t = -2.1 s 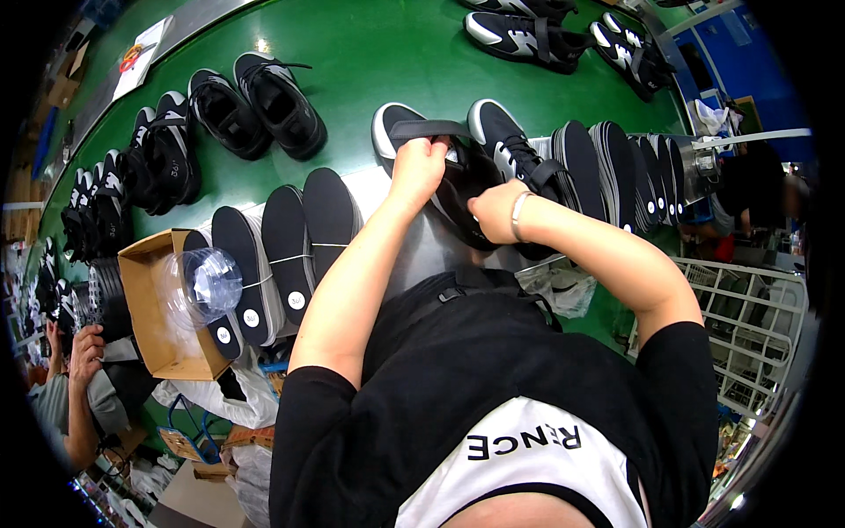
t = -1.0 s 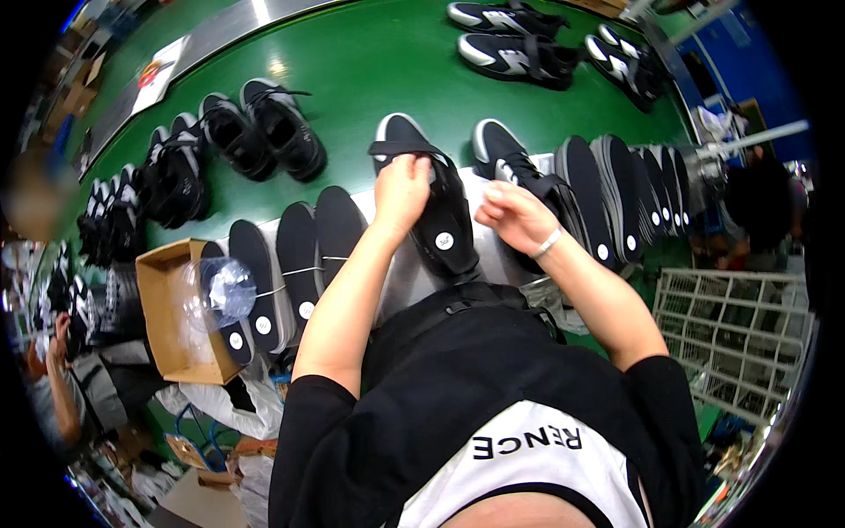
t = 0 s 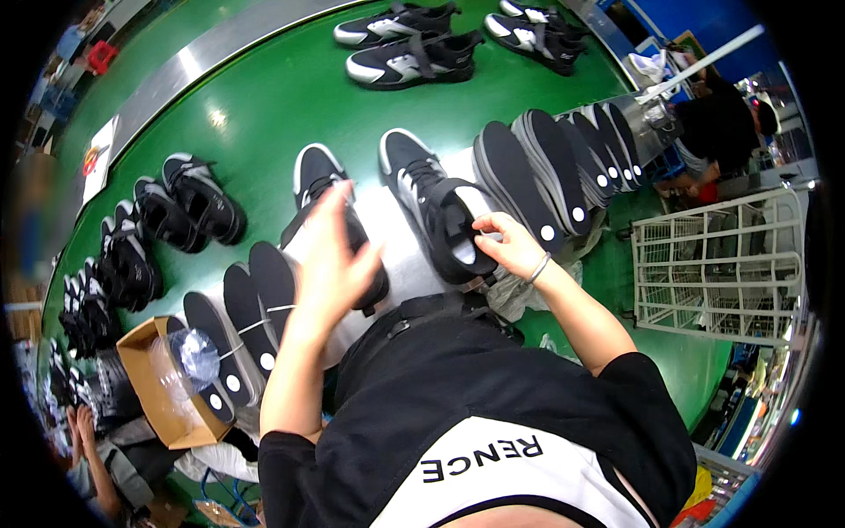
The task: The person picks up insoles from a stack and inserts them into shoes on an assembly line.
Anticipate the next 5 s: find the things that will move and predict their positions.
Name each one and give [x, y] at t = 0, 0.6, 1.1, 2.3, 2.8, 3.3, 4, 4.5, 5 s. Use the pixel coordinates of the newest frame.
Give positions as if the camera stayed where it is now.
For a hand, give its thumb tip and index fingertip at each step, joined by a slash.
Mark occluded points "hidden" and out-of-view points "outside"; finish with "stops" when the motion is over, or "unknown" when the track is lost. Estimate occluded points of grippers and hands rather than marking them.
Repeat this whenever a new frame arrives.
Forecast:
black and grey sneaker: [337, 218] [337, 218] [337, 218] [337, 218] [337, 218] [337, 218] [337, 218] [337, 218] [311, 198]
black and grey sneaker: [436, 205] [430, 204] [435, 210] [437, 212] [435, 213] [438, 214] [416, 209] [431, 208] [389, 194]
black insole with white sticker: [554, 165] [545, 154] [565, 224] [458, 228] [458, 230] [467, 242] hidden hidden [393, 227]
left hand: [369, 244]/[331, 187] [443, 223]/[441, 195] [437, 180]/[421, 174] [437, 189]/[427, 179] [437, 189]/[427, 180] [443, 197]/[433, 181] [462, 232]/[451, 217] [195, 333]/[178, 330] [356, 224]/[336, 187]
right hand: [483, 236]/[481, 222] [546, 182]/[561, 165] [567, 223]/[560, 231] [468, 245]/[471, 242] [484, 255]/[483, 247] [449, 217]/[451, 225] [481, 232]/[475, 232] [467, 238]/[463, 219] [437, 238]/[434, 222]

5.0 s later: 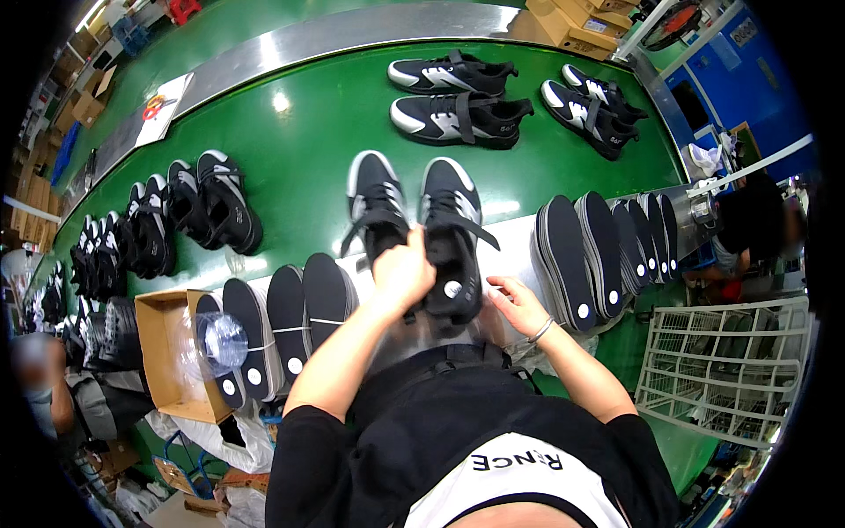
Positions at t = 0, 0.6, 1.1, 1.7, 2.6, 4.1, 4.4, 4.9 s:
black and grey sneaker: [380, 222] [286, 163] stops
black and grey sneaker: [452, 238] [335, 166] stops
black and grey sneaker: [459, 120] [459, 120] [438, 129] [456, 257] [456, 278] [448, 271] stops
black and grey sneaker: [452, 74] [452, 74] [455, 86] [498, 220] [498, 231] stops
black insole with white sticker: [450, 271] [363, 177] hidden hidden hidden hidden hidden hidden
black insole with white sticker: [569, 260] [569, 260] [569, 260] [569, 260] [576, 239] [466, 287] [462, 287] [466, 293]
left hand: [421, 260]/[410, 221] [437, 265]/[427, 238] [430, 281]/[423, 258] [454, 292]/[422, 248] [462, 247]/[459, 250] [457, 235]/[453, 240] [452, 235]/[450, 234] [452, 236]/[447, 242]
right hand: [491, 292]/[489, 276] [505, 121]/[504, 110] [478, 128]/[479, 124] [486, 286]/[491, 278] [573, 257]/[585, 252] [478, 307]/[476, 298] [474, 299]/[475, 295] [492, 332]/[492, 315]

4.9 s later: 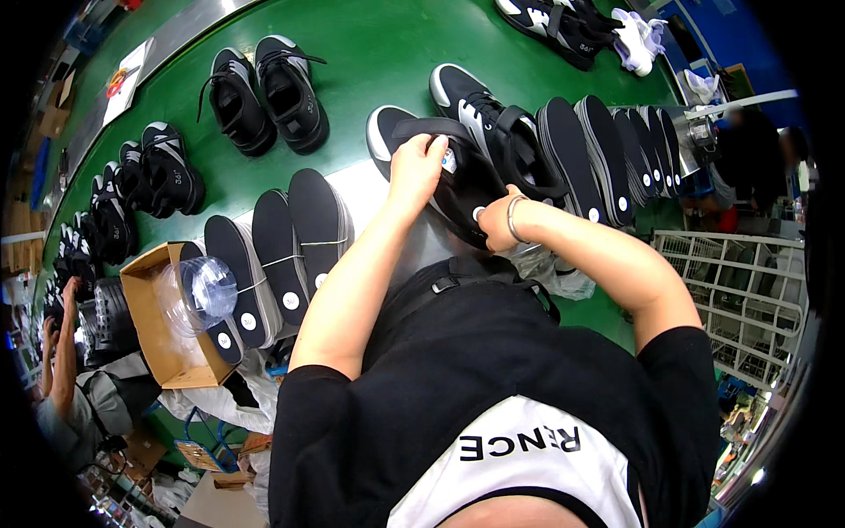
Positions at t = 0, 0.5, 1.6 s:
black and grey sneaker: [440, 176] [437, 177] [417, 175]
black and grey sneaker: [494, 132] [494, 132] [479, 144]
left hand: [443, 137]/[438, 147] [450, 145]/[446, 147] [288, 209]/[243, 180]
right hand: [497, 242]/[495, 225] [459, 170]/[463, 181] [510, 217]/[520, 199]

